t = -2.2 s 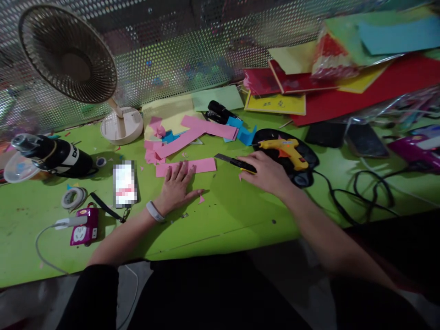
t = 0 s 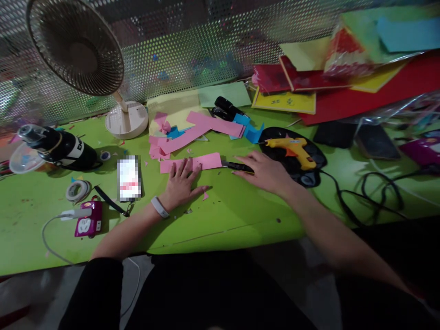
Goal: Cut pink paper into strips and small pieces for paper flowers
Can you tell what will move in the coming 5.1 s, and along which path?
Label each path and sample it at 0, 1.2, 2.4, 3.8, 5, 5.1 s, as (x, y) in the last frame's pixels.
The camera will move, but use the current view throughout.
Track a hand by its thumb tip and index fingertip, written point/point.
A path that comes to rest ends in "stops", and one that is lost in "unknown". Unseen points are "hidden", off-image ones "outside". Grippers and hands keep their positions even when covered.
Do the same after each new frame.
yellow and black utility knife: (243, 168) (234, 170) (231, 169) (221, 171) stops
long pink paper strip: (191, 163) (191, 163) (198, 165) (196, 165) (202, 164) (202, 164)
left hand: (208, 190)/(202, 161) (211, 193)/(206, 160) (205, 195)/(200, 163) (206, 198)/(199, 163) (203, 200)/(194, 165) (203, 200)/(194, 165)
right hand: (236, 170)/(235, 159) (233, 175)/(227, 169) (230, 172)/(224, 167) (221, 176)/(216, 172) stops

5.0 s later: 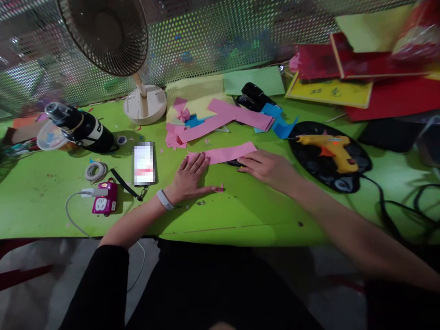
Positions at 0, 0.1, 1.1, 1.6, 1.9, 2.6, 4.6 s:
yellow and black utility knife: (241, 164) (241, 165) (238, 166) (234, 167) (230, 169) (221, 169) (256, 137)
long pink paper strip: (221, 155) (222, 155) (222, 156) (224, 156) (223, 158) (223, 158) (200, 128)
left hand: (217, 192)/(211, 155) (217, 192)/(211, 155) (193, 160)/(194, 159) (193, 161)/(193, 160) (192, 161)/(192, 161) (193, 161)/(193, 162) (185, 134)/(174, 137)
right hand: (242, 169)/(236, 165) (242, 170)/(236, 166) (240, 171)/(235, 167) (237, 172)/(230, 169) (231, 173)/(224, 169) (221, 173)/(216, 170) (211, 122)/(219, 117)

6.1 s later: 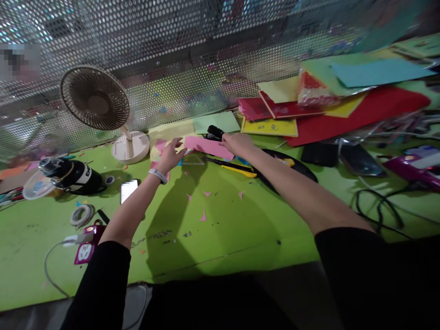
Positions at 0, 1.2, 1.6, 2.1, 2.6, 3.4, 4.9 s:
pink paper piece: hidden (207, 145) (206, 144) (205, 143) (209, 138) (192, 194) (199, 204)
left hand: (185, 150)/(182, 139) (201, 179)/(203, 172) (200, 181)/(202, 174) (200, 181)/(203, 175) (201, 181)/(202, 176) (185, 180)/(189, 181) (202, 211)/(204, 206)
right hand: (219, 144)/(224, 141) (211, 154)/(214, 145) (214, 149)/(214, 151) (213, 148)/(218, 150) (209, 145)/(217, 149) (210, 188)/(194, 184) (195, 195)/(197, 197)

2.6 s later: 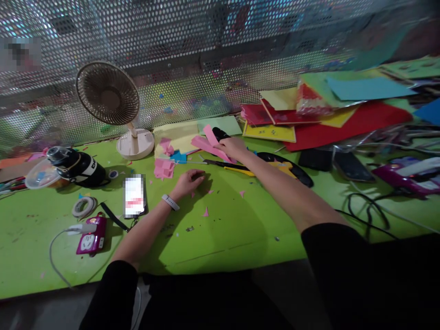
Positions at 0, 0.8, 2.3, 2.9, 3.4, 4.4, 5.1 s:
pink paper piece: (213, 138) (195, 190) (204, 198) (204, 199) (204, 200) (198, 188) (192, 181)
left hand: (204, 178)/(205, 174) (189, 176)/(193, 178) (207, 204)/(208, 201) (207, 205)/(207, 204) (208, 206)/(207, 205) (205, 208)/(205, 204) (200, 200)/(200, 197)
right hand: (213, 145)/(220, 150) (214, 185)/(198, 180) (200, 189)/(201, 192) (199, 191)/(202, 194) (200, 190)/(203, 194) (203, 184)/(206, 199) (197, 198)/(201, 206)

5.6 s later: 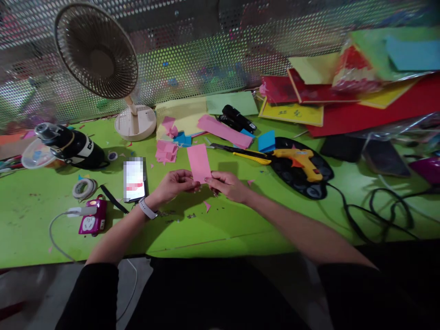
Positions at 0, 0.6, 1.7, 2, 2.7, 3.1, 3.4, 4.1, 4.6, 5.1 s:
yellow and black utility knife: (243, 153) (243, 153) (243, 153) (241, 151) (240, 155) (235, 168) (234, 170) (232, 174) stops
pink paper piece: (199, 163) (199, 165) (192, 171) (192, 171) (189, 169) (189, 168) (188, 169) (189, 169) (191, 170) (192, 172)
left hand: (199, 185)/(195, 180) (198, 185)/(194, 178) (193, 176)/(190, 172) (193, 176)/(192, 169) (191, 172)/(189, 169) (190, 172)/(189, 168) (189, 172)/(189, 168) (191, 173)/(189, 168) (190, 174)/(185, 157) (202, 210)/(199, 180)
right hand: (204, 181)/(212, 190) (204, 187)/(209, 190) (216, 173)/(214, 176) (251, 153)/(248, 148) (244, 161)/(243, 151) (243, 174)/(239, 167) (240, 176)/(237, 170) (237, 178)/(233, 173) (224, 177)/(229, 172) (225, 176)/(228, 171)

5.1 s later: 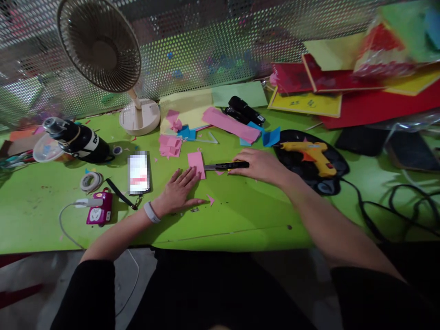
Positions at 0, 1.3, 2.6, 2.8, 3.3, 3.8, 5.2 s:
yellow and black utility knife: (235, 166) (235, 170) (247, 161) (248, 160) (251, 164) stops
pink paper piece: (196, 166) (199, 165) (199, 164) (199, 166) (195, 163) (196, 159) (202, 175)
left hand: (205, 204)/(203, 174) (200, 175)/(204, 167) (200, 178)/(200, 163) (199, 178)/(202, 166) (191, 165)/(193, 156) (188, 161)/(191, 169) (205, 182)/(210, 181)
right hand: (229, 171)/(233, 166) (234, 172)/(230, 168) (243, 166)/(243, 161) (239, 165)/(242, 153) (207, 173)/(198, 177) (207, 169)/(198, 167) (202, 175)/(203, 175)

